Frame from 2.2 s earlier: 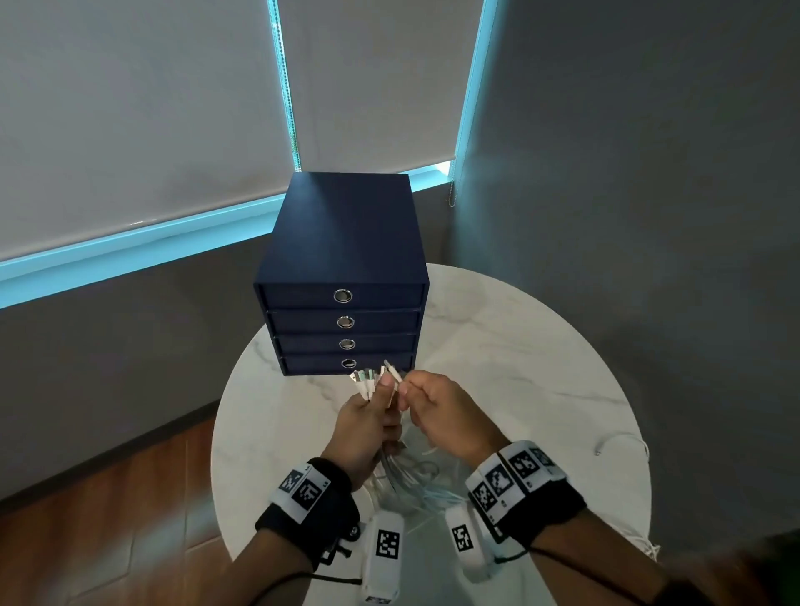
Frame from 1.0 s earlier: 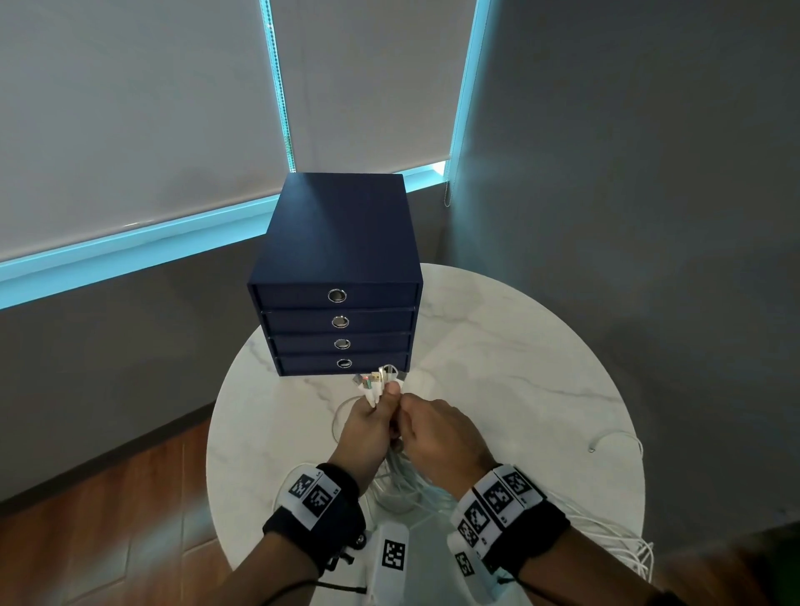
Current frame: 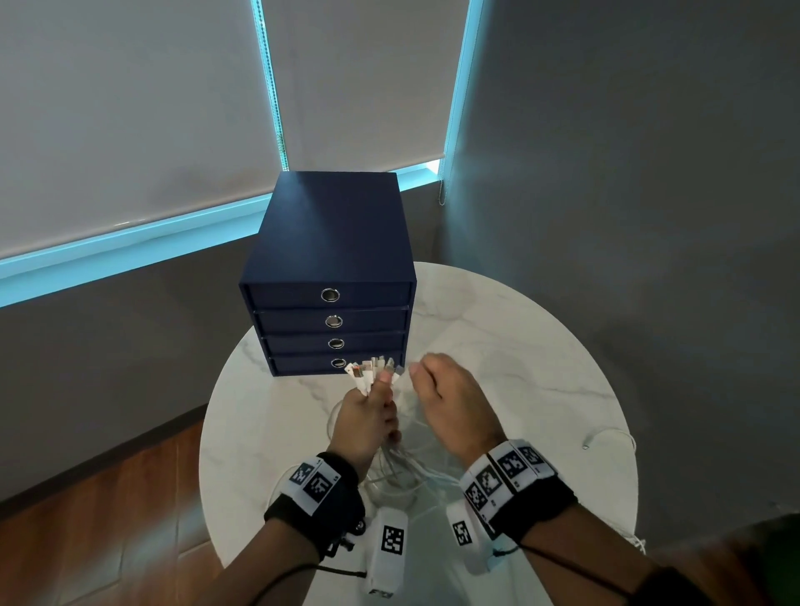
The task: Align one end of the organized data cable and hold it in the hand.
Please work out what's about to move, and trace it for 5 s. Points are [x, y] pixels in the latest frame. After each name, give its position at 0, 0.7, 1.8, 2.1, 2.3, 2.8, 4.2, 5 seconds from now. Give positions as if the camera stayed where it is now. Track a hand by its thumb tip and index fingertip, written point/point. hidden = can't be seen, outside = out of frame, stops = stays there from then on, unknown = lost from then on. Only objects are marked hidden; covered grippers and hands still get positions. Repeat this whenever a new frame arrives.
bundle of white data cables: [374, 379] [413, 404] [355, 377] [344, 362] [369, 371] [388, 379] [380, 395] [404, 375]
left hand: [388, 371]/[384, 407] [429, 420]/[427, 433] [364, 358]/[364, 378] [355, 344]/[356, 366] [395, 369]/[377, 382] [410, 377]/[417, 384] [400, 401]/[395, 421] [424, 387]/[413, 405]
right hand: [412, 364]/[419, 387] [402, 359]/[412, 383] [405, 432]/[423, 467] [451, 462]/[459, 466] [442, 425]/[440, 411] [432, 385]/[448, 355] [505, 344]/[484, 330] [422, 384]/[430, 376]

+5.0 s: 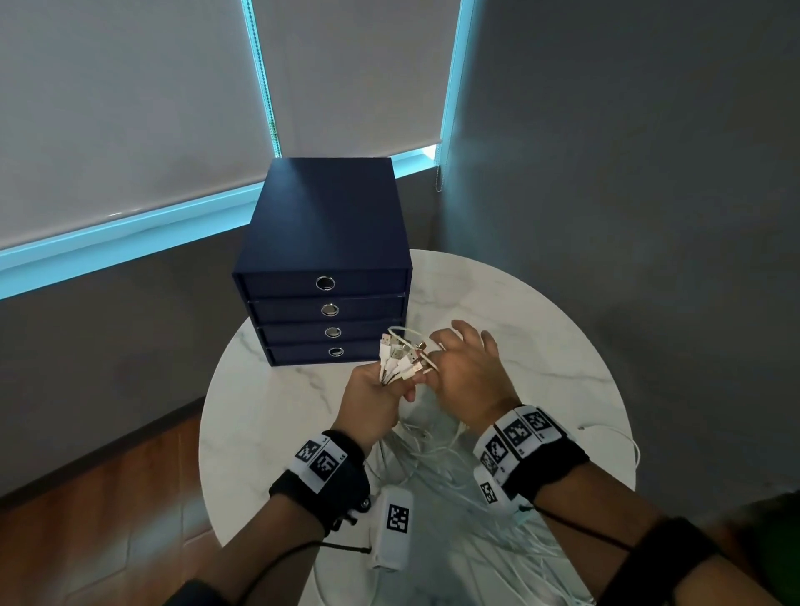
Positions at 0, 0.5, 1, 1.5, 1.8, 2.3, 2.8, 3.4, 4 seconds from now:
bundle of white data cables: [400, 362] [383, 364] [354, 357] [390, 342] [420, 374] [412, 398] [422, 444] [365, 451] [322, 413]
left hand: [420, 373]/[409, 392] [406, 372]/[411, 374] [376, 351]/[388, 366] [407, 335]/[413, 357] [427, 314]/[430, 342] [323, 302]/[334, 321] [346, 337]/[348, 357] [375, 365]/[369, 388] [336, 411]/[334, 432]
right hand: [418, 370]/[427, 362] [486, 333]/[491, 310] [558, 353]/[551, 371] [568, 388]/[588, 386] [413, 426]/[417, 423] [555, 481]/[560, 493] [607, 505]/[618, 525] [473, 447]/[479, 453] [368, 526]/[375, 506]

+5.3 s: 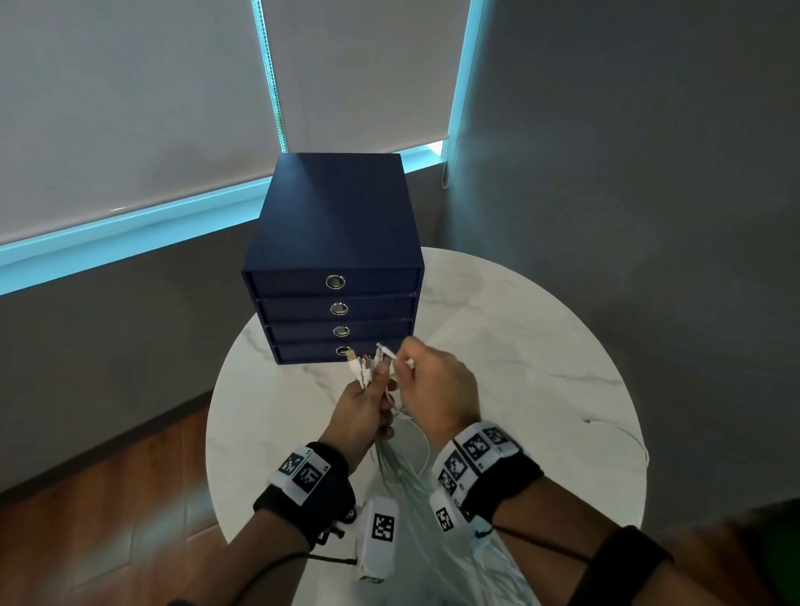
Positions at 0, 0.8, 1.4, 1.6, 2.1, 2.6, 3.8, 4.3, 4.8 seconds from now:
bundle of white data cables: [375, 381] [347, 434] [378, 430] [393, 421] [370, 448] [398, 359] [429, 392] [426, 407] [445, 426]
single white data cable: [394, 356] [441, 389] [516, 430] [469, 397] [490, 292] [466, 350] hidden hidden hidden
left hand: [384, 361]/[394, 392] [303, 360]/[320, 379] [376, 337]/[388, 355] [402, 333]/[411, 353] [376, 366]/[384, 384] [417, 368]/[421, 381] [430, 308]/[437, 334] [327, 302]/[340, 322] [345, 336]/[354, 356]
right hand: [400, 355]/[406, 363] [521, 377]/[515, 384] [466, 358]/[461, 365] [426, 343]/[411, 343] [573, 281]/[563, 262] [429, 351]/[429, 366] [406, 431]/[425, 446] [547, 489]/[555, 488] [631, 441]/[623, 439]

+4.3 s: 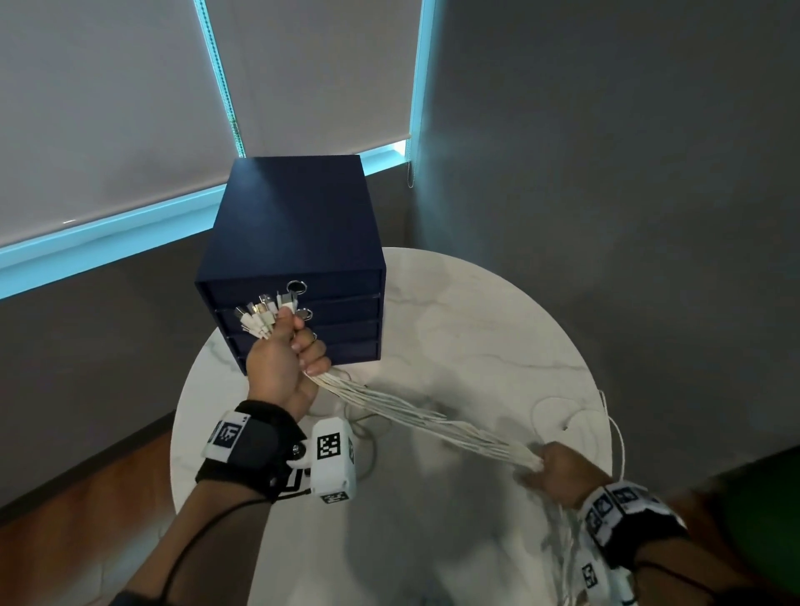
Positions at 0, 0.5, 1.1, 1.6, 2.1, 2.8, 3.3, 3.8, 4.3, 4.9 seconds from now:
bundle of white data cables: [394, 407] [414, 425] [407, 421] [406, 426] [355, 326] [355, 349] [335, 369] [292, 416] [297, 487] [291, 478]
single white data cable: [365, 437] [365, 437] [365, 437] [365, 437] [365, 437] [365, 437] [365, 437] [365, 437] [330, 416] [318, 384]
left hand: [286, 309]/[300, 329] [307, 342]/[317, 362] [264, 340]/[275, 357] [275, 337]/[286, 354] [377, 336]/[391, 355] [381, 362]/[397, 373] [341, 337]/[346, 358] [310, 408]/[304, 435] [276, 418]/[274, 437] [274, 414]/[279, 433]
right hand: [517, 478]/[525, 475] [594, 424]/[587, 422] [553, 462]/[579, 452] [560, 503]/[567, 448] [331, 343]/[339, 276] [351, 318]/[324, 318] [346, 397]/[363, 430] [309, 479]/[332, 488] [358, 374]/[368, 389] [308, 442]/[307, 414]

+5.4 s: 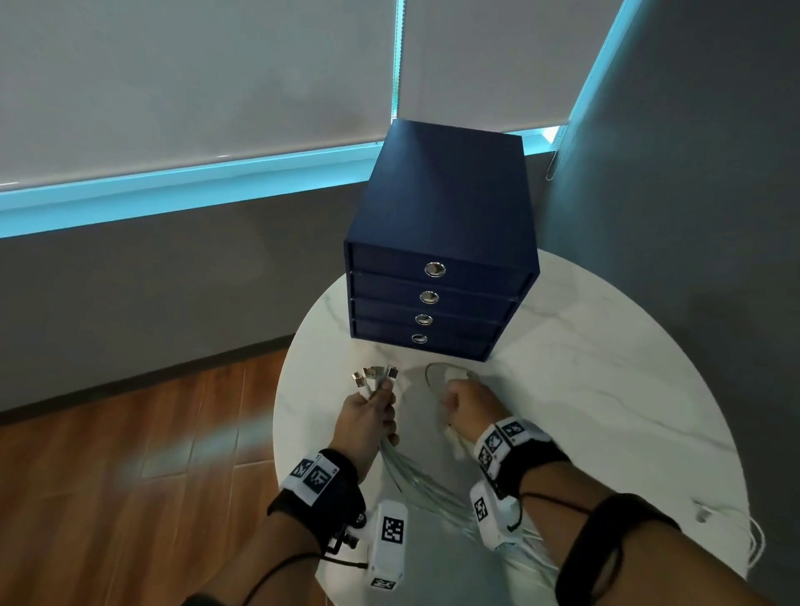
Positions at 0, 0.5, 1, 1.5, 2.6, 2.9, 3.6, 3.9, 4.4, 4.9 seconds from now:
bundle of white data cables: [394, 460] [436, 437] [471, 442] [470, 445] [449, 471] [431, 471] [503, 411] [484, 409] [531, 431] [563, 447]
single white data cable: [448, 381] [470, 358] [519, 369] [546, 376] [619, 468] [646, 465] hidden hidden hidden hidden
left hand: [389, 383]/[387, 406] [433, 366]/[439, 389] [457, 364]/[484, 392] [459, 369]/[473, 391] [425, 360]/[431, 387] [383, 349]/[391, 373] [510, 337]/[508, 364] [435, 291]/[447, 316] [398, 277]/[408, 297] [448, 324]/[458, 347]
right hand: [452, 404]/[447, 410] [482, 347]/[487, 331] [484, 392]/[491, 384] [510, 388]/[518, 382] [670, 436]/[686, 413] outside [484, 460]/[494, 419] [509, 491]/[516, 500] [678, 588]/[687, 592] [787, 494]/[796, 500]

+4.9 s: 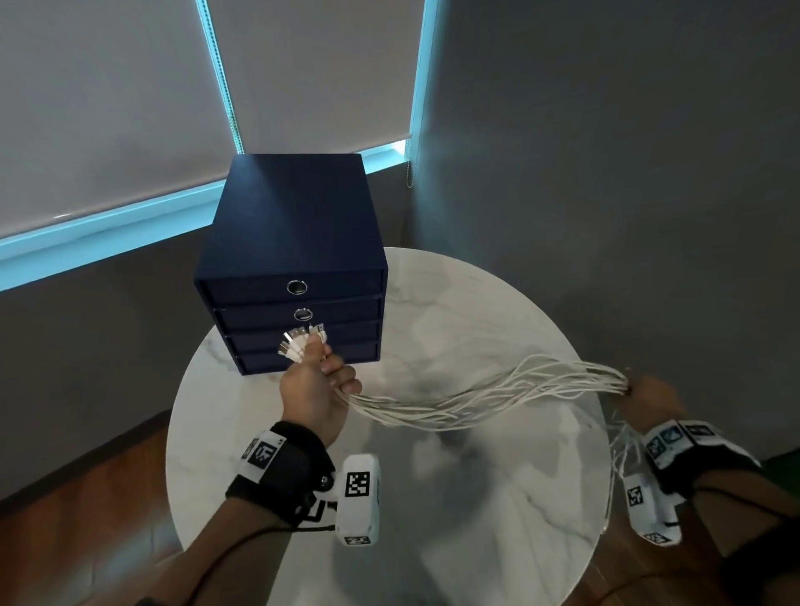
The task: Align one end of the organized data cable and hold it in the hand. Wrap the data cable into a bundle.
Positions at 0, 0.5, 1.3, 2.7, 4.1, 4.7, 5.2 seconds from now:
bundle of white data cables: [444, 412] [388, 408] [417, 386] [411, 369] [414, 415] [435, 394] [429, 375]
left hand: [315, 334]/[326, 352] [331, 346]/[345, 365] [401, 385]/[399, 415] [430, 282]/[416, 352] [434, 393]/[423, 431] [468, 382]/[469, 413] [441, 345]/[445, 391]
right hand: [608, 391]/[617, 394] [376, 445]/[388, 380] [423, 399]/[443, 417] [386, 420]/[403, 444] [429, 454]/[436, 452] [423, 352]/[404, 373] [429, 338]/[421, 354]

